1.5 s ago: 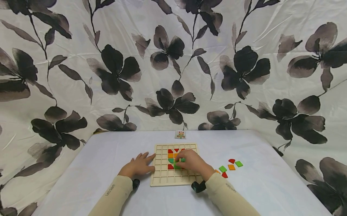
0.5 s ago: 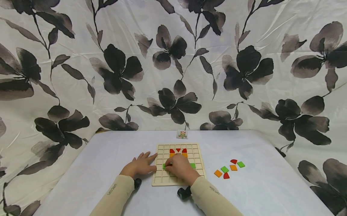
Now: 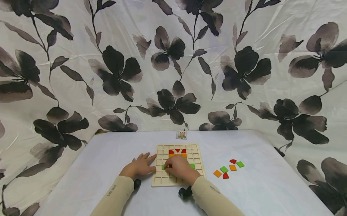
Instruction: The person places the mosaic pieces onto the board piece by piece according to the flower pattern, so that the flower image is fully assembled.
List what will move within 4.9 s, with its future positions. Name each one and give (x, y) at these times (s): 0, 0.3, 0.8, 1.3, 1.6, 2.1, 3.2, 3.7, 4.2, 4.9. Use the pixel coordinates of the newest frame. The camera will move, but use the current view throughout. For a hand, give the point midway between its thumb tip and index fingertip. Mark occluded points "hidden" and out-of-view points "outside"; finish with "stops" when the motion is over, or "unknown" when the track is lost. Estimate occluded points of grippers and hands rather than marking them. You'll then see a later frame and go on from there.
green square tile: (224, 170) (224, 170) (224, 170) (224, 170) (224, 169) (223, 166) (187, 171) (179, 173) stops
right hand: (161, 167) (172, 163) (197, 162) (218, 166) (219, 169) (216, 166) (181, 170) (174, 173) (173, 172) (189, 167)

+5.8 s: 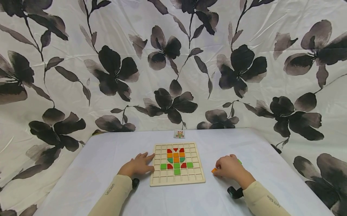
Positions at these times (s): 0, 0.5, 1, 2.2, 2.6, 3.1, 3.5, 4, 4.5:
orange square tile: (215, 171) (212, 169) (200, 169) (184, 171) stops
right hand: (210, 171) (206, 169) (194, 170) (178, 172) (178, 173) (191, 169) (207, 166) (221, 165) (223, 166)

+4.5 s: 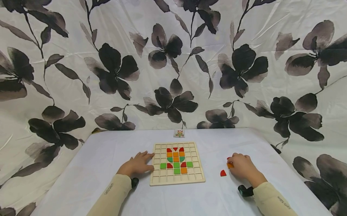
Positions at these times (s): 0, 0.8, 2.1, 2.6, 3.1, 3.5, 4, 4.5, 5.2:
orange square tile: (230, 165) (217, 163) (176, 171) (171, 173) stops
right hand: (223, 166) (211, 162) (170, 171) (165, 172) (164, 173) (170, 171) (188, 165) (208, 166) (218, 173)

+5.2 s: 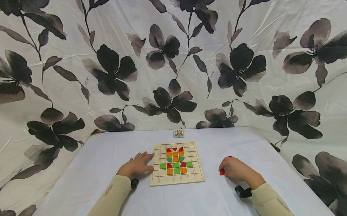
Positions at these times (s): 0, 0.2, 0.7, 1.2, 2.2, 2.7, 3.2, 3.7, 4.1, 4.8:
red quarter-circle tile: (222, 172) (222, 172) (212, 169) (195, 167) (189, 170) stops
right hand: (217, 172) (217, 172) (207, 168) (190, 166) (184, 168) (187, 168) (207, 159) (221, 156) (225, 158) (220, 157)

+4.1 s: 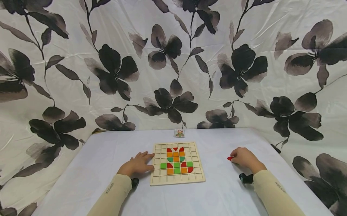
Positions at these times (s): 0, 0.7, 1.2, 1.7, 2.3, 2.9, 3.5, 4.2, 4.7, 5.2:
red quarter-circle tile: (230, 158) (226, 159) (208, 158) (189, 158) (172, 163) (163, 171) stops
right hand: (226, 158) (221, 158) (203, 156) (184, 156) (167, 162) (157, 168) (156, 171) (159, 171) (178, 163) (202, 158)

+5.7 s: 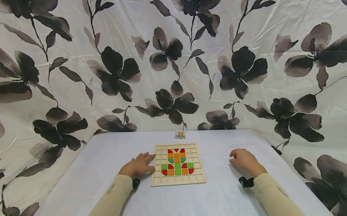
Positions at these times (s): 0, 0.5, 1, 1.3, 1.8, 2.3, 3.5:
green square tile: (237, 162) (237, 162) (232, 160) (222, 160) (205, 163) (191, 168) hidden
right hand: (225, 159) (234, 162) (226, 161) (217, 161) (200, 164) (186, 168) unknown

